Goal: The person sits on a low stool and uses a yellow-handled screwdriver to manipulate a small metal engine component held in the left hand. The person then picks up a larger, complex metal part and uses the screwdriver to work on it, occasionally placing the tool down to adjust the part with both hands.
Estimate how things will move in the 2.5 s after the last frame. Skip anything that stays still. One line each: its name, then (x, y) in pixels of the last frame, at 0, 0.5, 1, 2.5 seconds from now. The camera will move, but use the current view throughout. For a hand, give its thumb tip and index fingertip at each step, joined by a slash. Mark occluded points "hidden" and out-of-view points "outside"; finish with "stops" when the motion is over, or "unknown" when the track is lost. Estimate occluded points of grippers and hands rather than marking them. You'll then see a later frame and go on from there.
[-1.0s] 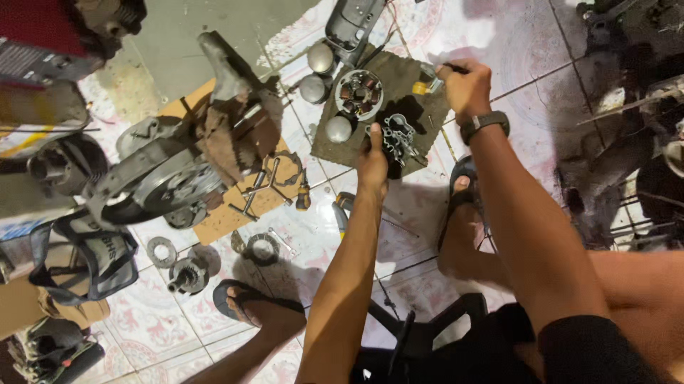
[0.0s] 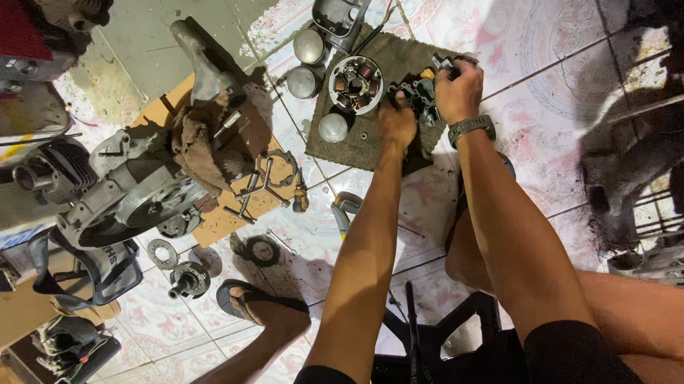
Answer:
small dark metal engine component: (403, 96) (403, 102) (312, 210) (245, 253)
yellow and black screwdriver: (354, 204) (354, 204) hidden (375, 195)
left hand: (397, 91)/(395, 98) (397, 103)/(393, 108) (293, 211)/(333, 194) (254, 256)/(247, 254)
right hand: (444, 70)/(455, 61) (448, 72)/(453, 70) (340, 200)/(332, 205) (339, 222)/(355, 209)

